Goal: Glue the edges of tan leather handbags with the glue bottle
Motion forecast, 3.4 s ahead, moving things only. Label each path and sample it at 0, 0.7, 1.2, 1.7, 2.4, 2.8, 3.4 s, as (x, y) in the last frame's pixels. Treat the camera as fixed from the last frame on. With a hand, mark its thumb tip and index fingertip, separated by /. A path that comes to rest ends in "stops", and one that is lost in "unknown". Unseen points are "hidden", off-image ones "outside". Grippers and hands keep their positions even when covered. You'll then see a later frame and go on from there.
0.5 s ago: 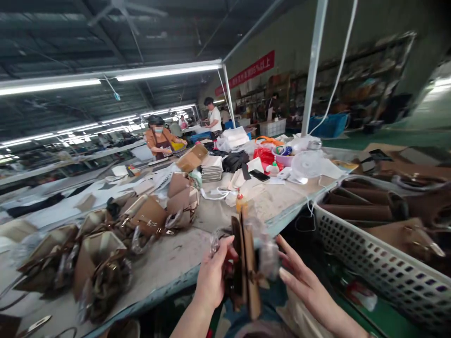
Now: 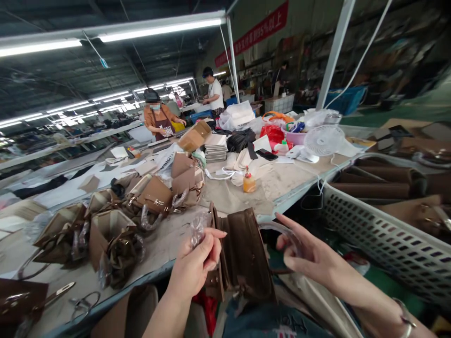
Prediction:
tan leather handbag: (241, 255) (275, 248) (265, 234) (258, 240) (257, 242) (258, 235) (252, 236)
left hand: (209, 233)/(220, 236) (235, 262)/(246, 279) (247, 203)/(245, 211) (238, 259)/(227, 245) (257, 272)/(249, 260) (248, 249)/(246, 248) (265, 255)/(261, 256)
right hand: (289, 247)/(278, 215) (272, 226)/(274, 198) (284, 232)/(279, 234) (298, 309)/(289, 276) (297, 274)/(284, 239) (289, 255)/(286, 228) (266, 262)/(283, 223)

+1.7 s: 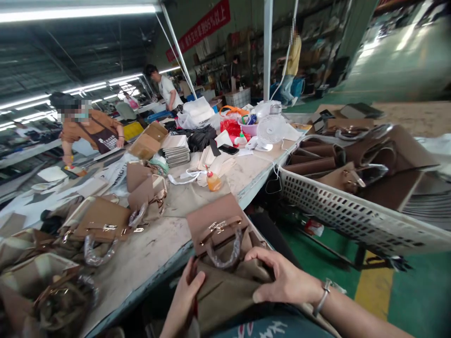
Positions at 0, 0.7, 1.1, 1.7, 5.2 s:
tan leather handbag: (221, 239) (223, 240) (221, 234) (215, 237) (205, 235)
left hand: (203, 265)/(195, 252) (222, 273)/(217, 262) (209, 254)/(209, 251) (225, 254)/(224, 255) (185, 276)/(193, 284)
right hand: (254, 300)/(247, 268) (262, 259)/(248, 230) (253, 244)/(248, 218) (232, 258)/(242, 216) unknown

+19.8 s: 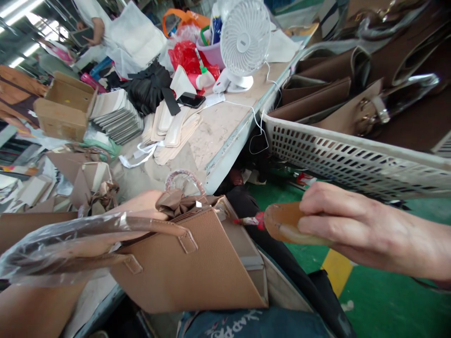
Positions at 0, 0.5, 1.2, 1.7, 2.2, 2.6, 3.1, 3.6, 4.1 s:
tan leather handbag: (190, 263) (191, 263) (193, 264) (194, 266) (193, 268) (195, 270) (198, 270) (196, 270) hidden
amber glue bottle with red nozzle: (290, 223) (285, 208) (290, 213) (304, 251) (307, 242) (306, 247) (313, 249) (301, 227) (316, 261)
left hand: (188, 221)/(185, 220) (183, 212)/(184, 214) (182, 212)/(184, 215) (184, 213)/(184, 215) (181, 214)/(183, 216) (184, 217)/(183, 220) (195, 220)/(190, 220) (194, 218)/(186, 221) unknown
right hand: (325, 227)/(298, 240) (314, 213)/(296, 212) (311, 219)/(301, 217) (331, 253)/(309, 255) (332, 250)/(316, 252) (327, 253)/(317, 251) (335, 256)/(328, 252) (316, 234)/(310, 230) (331, 263)/(321, 260)

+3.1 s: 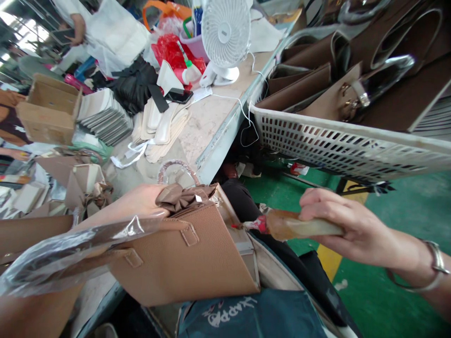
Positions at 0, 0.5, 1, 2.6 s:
amber glue bottle with red nozzle: (291, 225) (280, 207) (295, 237) (288, 209)
right hand: (311, 230)/(303, 226) (294, 212)/(286, 208) (309, 238)/(299, 235) (301, 216)/(299, 210)

